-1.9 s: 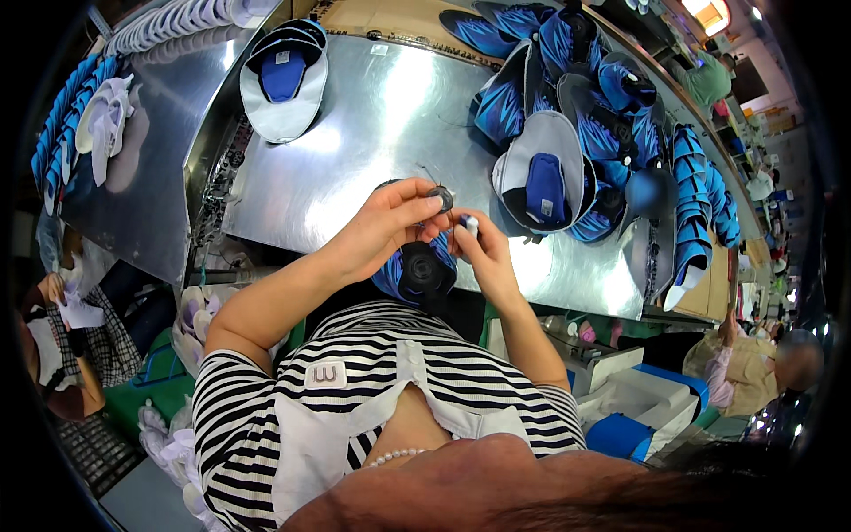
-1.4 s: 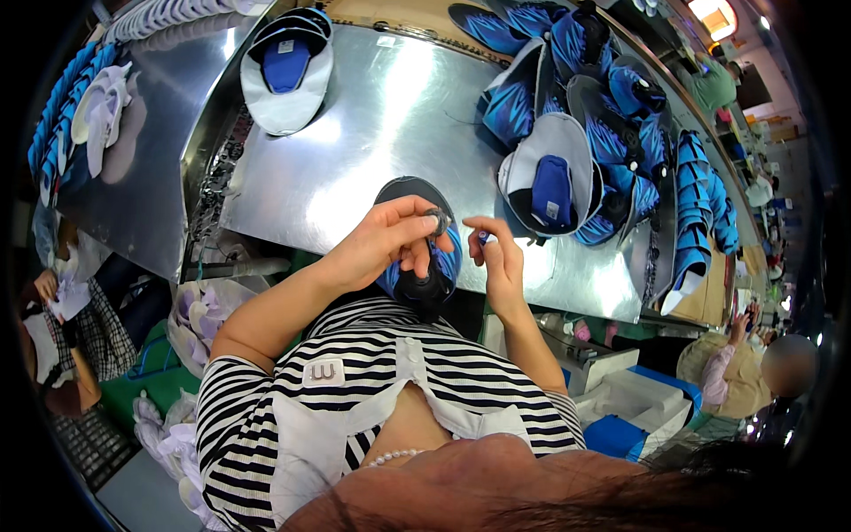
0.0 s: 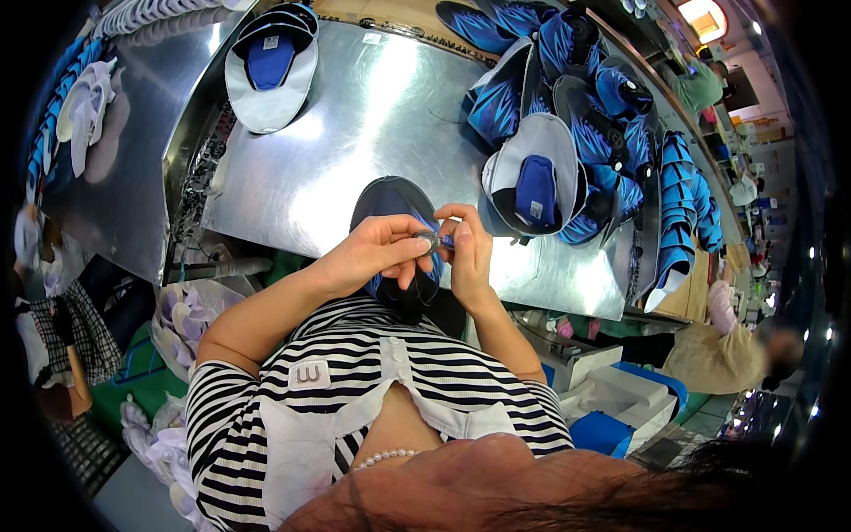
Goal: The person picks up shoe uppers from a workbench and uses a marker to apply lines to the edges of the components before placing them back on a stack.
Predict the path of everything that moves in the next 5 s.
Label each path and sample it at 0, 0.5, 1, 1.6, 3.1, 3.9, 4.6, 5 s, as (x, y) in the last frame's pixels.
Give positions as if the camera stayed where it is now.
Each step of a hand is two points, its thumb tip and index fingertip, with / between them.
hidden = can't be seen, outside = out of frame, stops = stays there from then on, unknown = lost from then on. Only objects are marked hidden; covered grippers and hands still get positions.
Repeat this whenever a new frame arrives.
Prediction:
blue and black shoe upper: (398, 239) (398, 239) (421, 258) (425, 240) (420, 223) (428, 214) (426, 220) (405, 220)
small blue and white marker: (447, 242) (453, 233) (446, 260) (407, 250) (450, 252) (441, 252) (445, 298) (467, 249)
left hand: (423, 245)/(432, 247) (415, 231)/(428, 226) (395, 175)/(402, 179) (404, 159)/(408, 163) (407, 199)/(418, 205) (419, 252)/(426, 219) (407, 281)/(418, 265) (405, 246)/(425, 224)
right hand: (461, 222)/(438, 217) (451, 232)/(437, 230) (430, 253)/(425, 243) (388, 237)/(387, 227) (443, 248)/(444, 225) (443, 246)/(435, 227) (431, 286)/(433, 268) (435, 239)/(438, 226)

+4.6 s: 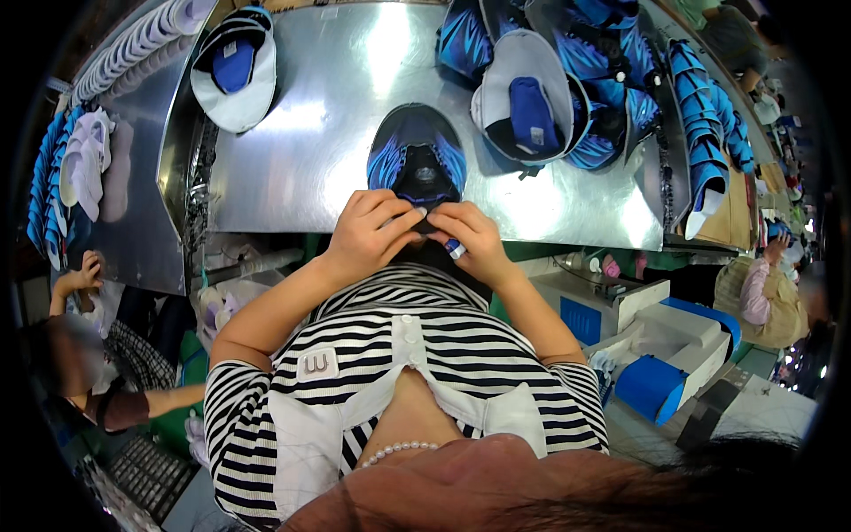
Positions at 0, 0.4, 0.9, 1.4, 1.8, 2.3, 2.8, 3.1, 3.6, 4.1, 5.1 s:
blue and black shoe upper: (416, 170) (383, 172) (259, 103) (253, 40) stops
blue and black shoe upper: (524, 102) (524, 102) (525, 98) (429, 140) (376, 153) (351, 206) (297, 215) stops
blue and black shoe upper: hidden hidden hidden (528, 100) (527, 106) (485, 124) (506, 154) stops
small blue and white marker: (455, 249) (456, 189) (462, 198) (467, 205) (518, 171) (572, 137) (465, 162) (399, 182) (402, 167) (379, 178) (386, 181)
left hand: (409, 237)/(414, 217) (385, 199)/(396, 170) (225, 74)/(224, 60) (287, 65)/(285, 34) (355, 192)/(375, 154) (384, 175)/(395, 146) (380, 162)/(392, 150) (359, 160)/(374, 151) (339, 174)/(356, 172) (354, 199)/(365, 214) (354, 193)/(364, 201)
right hand: (439, 238)/(435, 219) (419, 185)/(418, 170) (520, 173)/(518, 143) (472, 181)/(462, 172) (535, 168)/(531, 141) (547, 130)/(550, 140) (459, 144)/(452, 119) (397, 184)/(390, 168) (396, 161)/(382, 155) (383, 150)/(370, 152) (390, 157)/(375, 160)

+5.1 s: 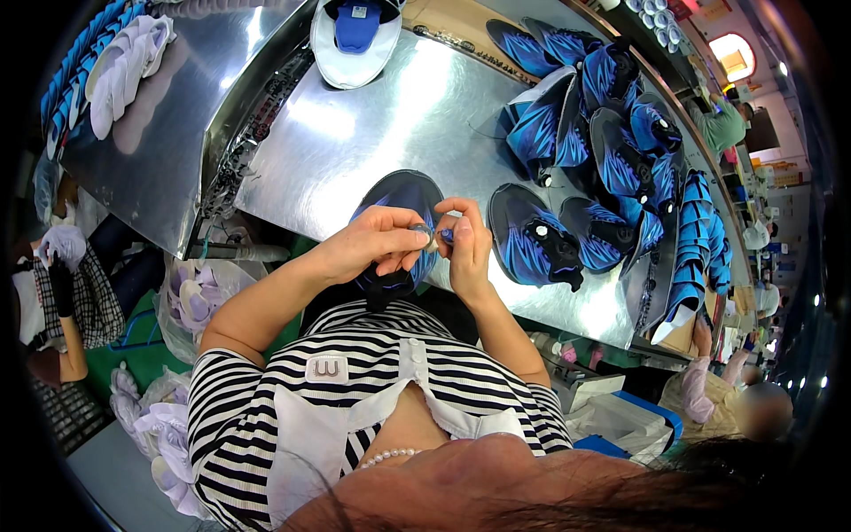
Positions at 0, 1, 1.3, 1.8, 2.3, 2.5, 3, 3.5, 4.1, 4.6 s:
blue and black shoe upper: (396, 235) (426, 244) (420, 242) (431, 233) (433, 220) (432, 220) (446, 218) (448, 221) (453, 221) (375, 172)
small blue and white marker: (447, 235) (425, 243) (411, 241) (441, 274) (464, 259) (453, 249) (466, 259) (456, 253) (445, 293) (516, 173)
left hand: (422, 237)/(425, 246) (414, 175)/(420, 164) (408, 158)/(413, 163) (410, 204)/(425, 202) (419, 200)/(433, 207) (423, 206)/(436, 210) (446, 232)/(443, 223) (436, 250)/(440, 227) (423, 263)/(432, 257) (356, 110)/(383, 95)
right hand: (462, 217)/(440, 212) (415, 243)/(414, 208) (392, 227)/(388, 220) (439, 277)/(434, 247) (459, 258)/(450, 229) (451, 250)/(449, 234) (451, 245)/(461, 235) (451, 246)/(451, 225) (435, 271)/(441, 259) (498, 164)/(510, 153)

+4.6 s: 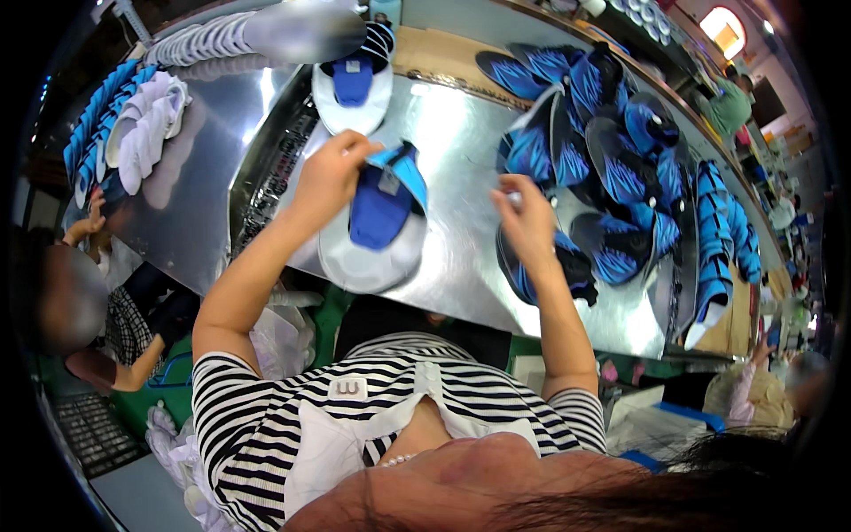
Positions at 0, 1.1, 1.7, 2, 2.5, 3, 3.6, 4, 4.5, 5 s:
blue and black shoe upper: (376, 217) (355, 106) stops
blue and black shoe upper: (529, 149) (419, 218) (444, 283) (440, 273) (440, 273) (440, 273) (440, 273) (437, 279) (451, 269) (447, 270)
small blue and white marker: (515, 199) (481, 180) (492, 264) (504, 265) (489, 257) (482, 262) (486, 260) (494, 284) (459, 278) (508, 288)
left hand: (357, 161)/(378, 145) (460, 275)/(477, 242) (443, 243)/(458, 238) (448, 251)/(467, 249) (464, 272)/(476, 280) (464, 272)/(472, 285) (460, 265)/(470, 274) (453, 218)/(467, 225) (449, 211)/(457, 209) (426, 208)/(434, 205)
right hand: (496, 193)/(506, 180) (459, 186)/(452, 182) (474, 267)/(468, 251) (489, 269)/(482, 244) (503, 236)/(481, 229) (495, 241)/(476, 233) (503, 242)/(481, 234) (472, 278)/(464, 279) (439, 280)/(432, 262) (478, 285)/(483, 254)

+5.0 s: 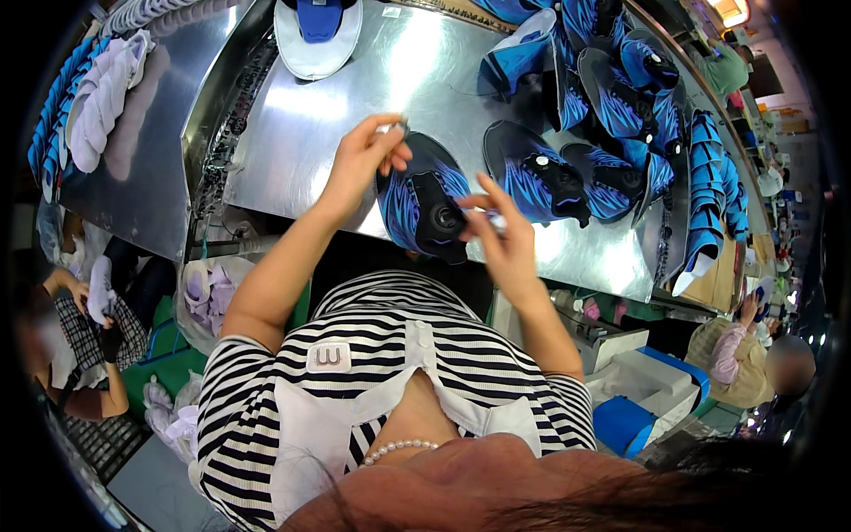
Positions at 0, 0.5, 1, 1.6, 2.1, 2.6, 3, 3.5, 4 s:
blue and black shoe upper: (425, 199) (431, 198) (433, 201) (434, 197) (433, 197) (448, 225) (430, 189) (424, 177) (364, 128)
small blue and white marker: (495, 219) (466, 220) (458, 227) (459, 231) (464, 218) (507, 247) (498, 230) (448, 247) (476, 84)
left hand: (399, 132)/(408, 129) (415, 164)/(430, 172) (437, 190)/(444, 192) (439, 234)/(441, 197) (440, 234)/(439, 201) (448, 289)/(465, 273) (424, 247)/(433, 230) (421, 226)/(423, 213) (338, 98)/(362, 61)
right hand: (461, 216)/(465, 181) (454, 217)/(449, 192) (451, 229)/(455, 211) (456, 225)/(449, 197) (450, 226)/(456, 192) (483, 239)/(491, 230) (469, 229)/(480, 204) (441, 240)/(435, 212) (453, 86)/(454, 74)

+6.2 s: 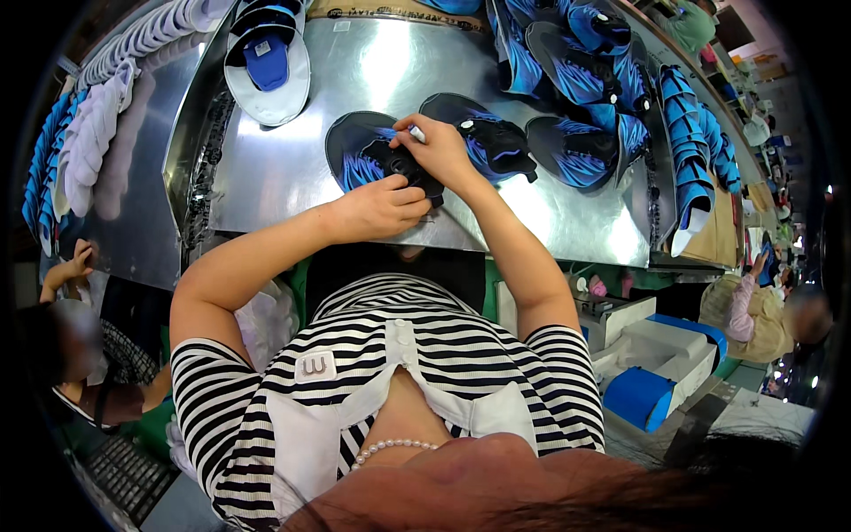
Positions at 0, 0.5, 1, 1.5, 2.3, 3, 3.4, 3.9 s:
blue and black shoe upper: (378, 160) (392, 207) (392, 207) (392, 207) (392, 207) (404, 196) (404, 188) (389, 193)
small blue and white marker: (416, 133) (453, 192) (468, 188) (445, 192) (443, 194) (448, 219) (431, 210) (410, 188)
left hand: (401, 222)/(421, 212) (409, 164)/(424, 158) (401, 170)/(416, 171) (417, 201)/(427, 208) (412, 200)/(421, 201) (385, 123)/(393, 128) (386, 119)/(391, 119) (400, 105)/(405, 111)
right hand: (402, 134)/(399, 129) (439, 200)/(431, 184) (459, 192)/(441, 183) (458, 165)/(435, 173) (456, 171)/(433, 178) (419, 211)/(413, 212) (412, 203)/(412, 170) (387, 183)/(387, 173)

